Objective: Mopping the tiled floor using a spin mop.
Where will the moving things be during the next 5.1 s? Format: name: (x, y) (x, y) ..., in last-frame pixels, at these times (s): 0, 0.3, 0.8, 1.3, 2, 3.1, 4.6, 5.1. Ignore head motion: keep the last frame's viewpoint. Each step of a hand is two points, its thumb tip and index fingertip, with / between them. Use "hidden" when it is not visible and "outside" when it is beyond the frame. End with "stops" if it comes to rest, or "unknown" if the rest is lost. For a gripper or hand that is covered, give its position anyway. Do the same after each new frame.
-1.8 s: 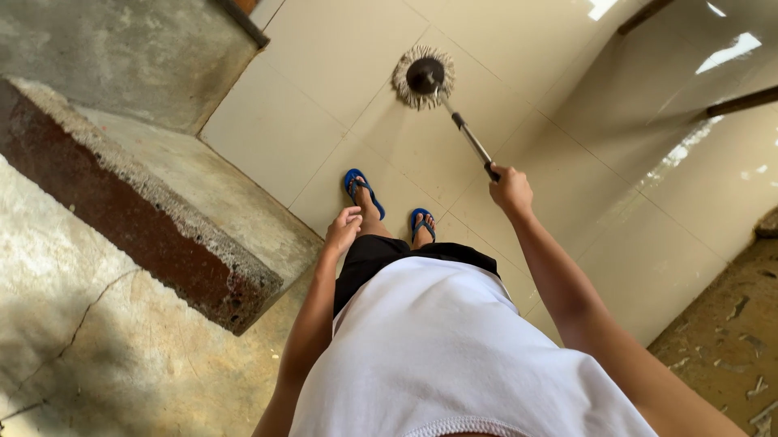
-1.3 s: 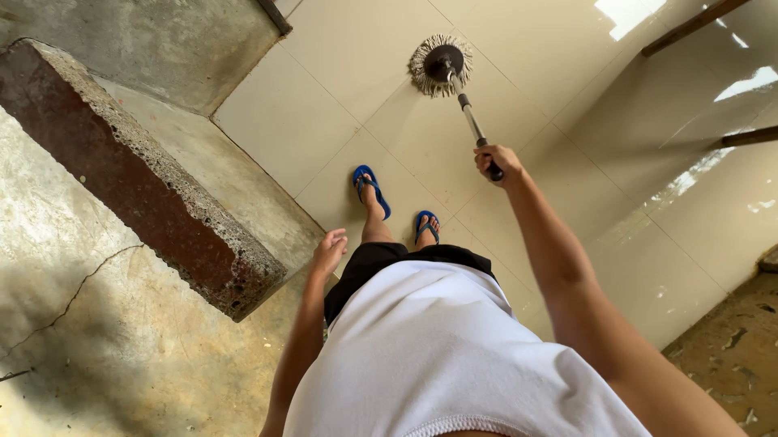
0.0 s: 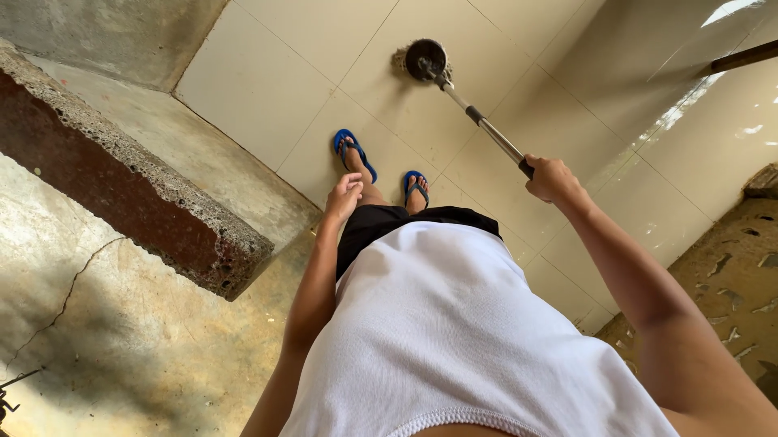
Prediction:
spin mop with metal handle: (474, 114) (464, 107) (457, 112) (462, 129) (457, 117) outside (585, 248) (530, 242)
left hand: (360, 184)/(360, 175) (368, 189)/(368, 181) (369, 195)/(368, 187) (364, 193)/(363, 184) (369, 191)/(369, 184) (312, 137)/(314, 133) (402, 242)/(401, 232) (393, 241)/(393, 232)
right hand: (537, 185)/(524, 162) (518, 177)/(506, 157) (504, 181)/(498, 163) (515, 198)/(505, 182) (490, 189)/(495, 184) (372, 31)/(380, 23) (550, 300)/(556, 294) (542, 327)/(553, 305)

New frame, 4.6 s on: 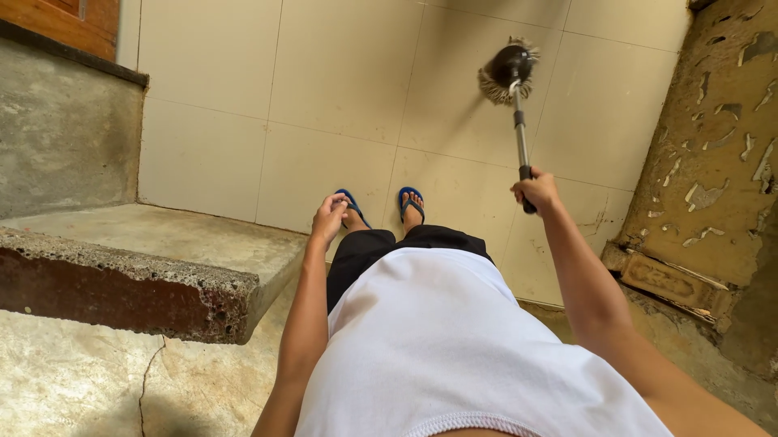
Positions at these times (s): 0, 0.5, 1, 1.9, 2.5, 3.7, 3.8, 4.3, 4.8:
spin mop with metal handle: (519, 118) (455, 137) (407, 46) (449, 137) (384, 72) (331, 103) (294, 96) (176, 84) (344, 105)
left hand: (345, 202)/(343, 195) (340, 207)/(339, 200) (337, 224)/(334, 217) (349, 214)/(348, 206) (333, 243)/(330, 236) (312, 216)/(312, 209) (295, 215)/(295, 210) (236, 223)/(237, 221) (320, 196)/(318, 193)
right hand: (515, 185)/(519, 177) (507, 209)/(508, 183) (444, 109)/(449, 92) (513, 192)/(513, 172) (433, 125)/(436, 104) (429, 117)/(408, 102) (388, 107)/(366, 94) (255, 90)/(238, 82) (448, 91)/(421, 84)

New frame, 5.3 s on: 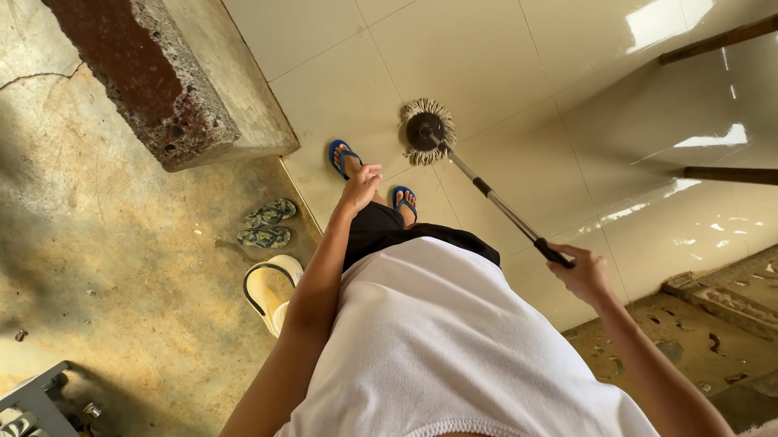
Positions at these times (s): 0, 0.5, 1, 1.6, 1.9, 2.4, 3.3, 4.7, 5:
spin mop with metal handle: (481, 186) (411, 75) (446, 129) (503, 212) (462, 152) (453, 131) (389, 32) outside outside
left hand: (379, 175)/(379, 166) (322, 181)/(320, 172) (343, 198)/(341, 187) (395, 197)/(393, 186) (377, 206)/(375, 196) (362, 215)/(359, 205) (316, 186)/(317, 179) (197, 58)/(202, 56) (210, 41)/(217, 40)
right hand: (550, 265)/(549, 246) (466, 131)/(466, 116) (504, 196)/(505, 178) (565, 291)/(563, 272) (509, 222)/(510, 202) (506, 201)/(503, 178) (443, 95)/(442, 75) outside (393, 21)/outside

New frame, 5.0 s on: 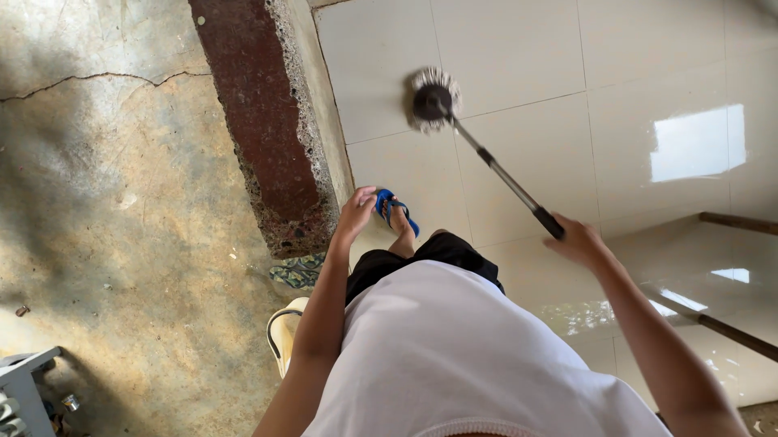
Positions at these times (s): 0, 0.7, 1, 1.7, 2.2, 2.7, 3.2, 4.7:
spin mop with metal handle: (485, 155) (457, 83) (460, 109) (489, 226) (412, 101) (401, 125) (417, 184) (380, 177)
left hand: (374, 198)/(373, 189) (373, 212)/(371, 202) (377, 234)/(375, 222) (405, 268)/(406, 257) (344, 229)/(324, 199) (333, 216)/(309, 183) stops
right hand: (545, 239)/(551, 212) (488, 145)/(494, 129) (491, 176)/(495, 156) (544, 296)/(545, 272) (452, 156)/(453, 133) (455, 200)/(442, 176) (468, 260)/(470, 237) (425, 251)/(424, 228)

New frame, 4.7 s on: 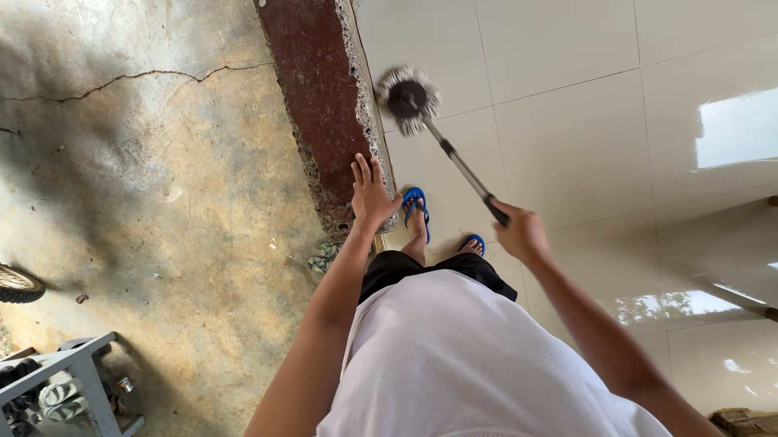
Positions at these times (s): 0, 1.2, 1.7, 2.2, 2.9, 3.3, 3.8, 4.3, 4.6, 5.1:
spin mop with metal handle: (447, 147) (470, 278) (454, 279) (407, 117) (472, 251) (482, 235) (484, 142) (510, 258) (516, 302) (535, 204)
left hand: (398, 195)/(373, 158) (408, 300)/(392, 273) (396, 302)/(376, 275) (386, 212)/(356, 172) (398, 216)/(358, 162) (399, 224)/(361, 166) stops
right hand: (495, 224)/(494, 200) (518, 364)/(513, 331) (488, 355)/(491, 328) (426, 187)/(431, 166) (494, 362)/(504, 336) (493, 336)/(505, 313) (491, 216)/(500, 200) (519, 356)/(529, 338) (517, 408)/(525, 392) (527, 277)/(534, 262)

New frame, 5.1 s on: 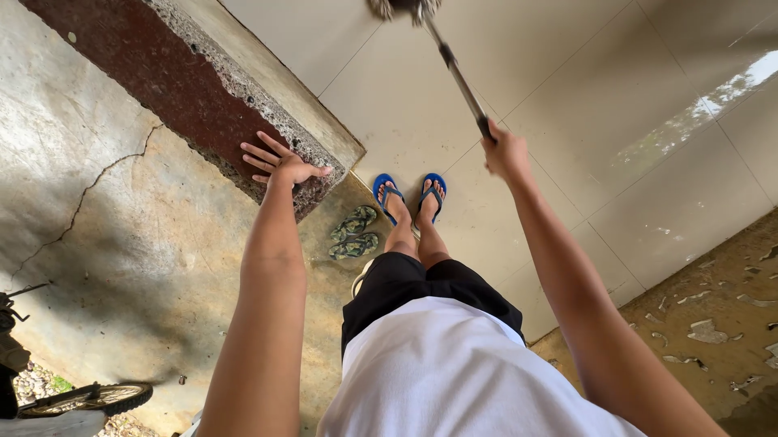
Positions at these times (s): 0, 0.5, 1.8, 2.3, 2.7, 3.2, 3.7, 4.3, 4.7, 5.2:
spin mop with metal handle: (446, 55) (477, 119) (451, 122) (414, 197) (332, 119) (331, 140) (415, 280) (383, 249) (385, 265) (439, 339)
left hand: (331, 168)/(258, 132) (329, 168)/(255, 132) (325, 172)/(251, 136) (319, 171)/(253, 130) (317, 174)/(253, 134) (315, 181)/(254, 140) (318, 185)/(257, 144) (323, 187)/(263, 148) (324, 192)/(263, 154) (325, 195)/(263, 160)
right hand: (483, 139)/(485, 120) (522, 220)/(525, 197) (485, 226)/(486, 195) (474, 305)/(464, 270) (371, 198)/(375, 170) (375, 214)/(377, 197) (455, 386)/(466, 364) (416, 326)/(425, 307) (411, 342)/(419, 326) outside/(485, 427)

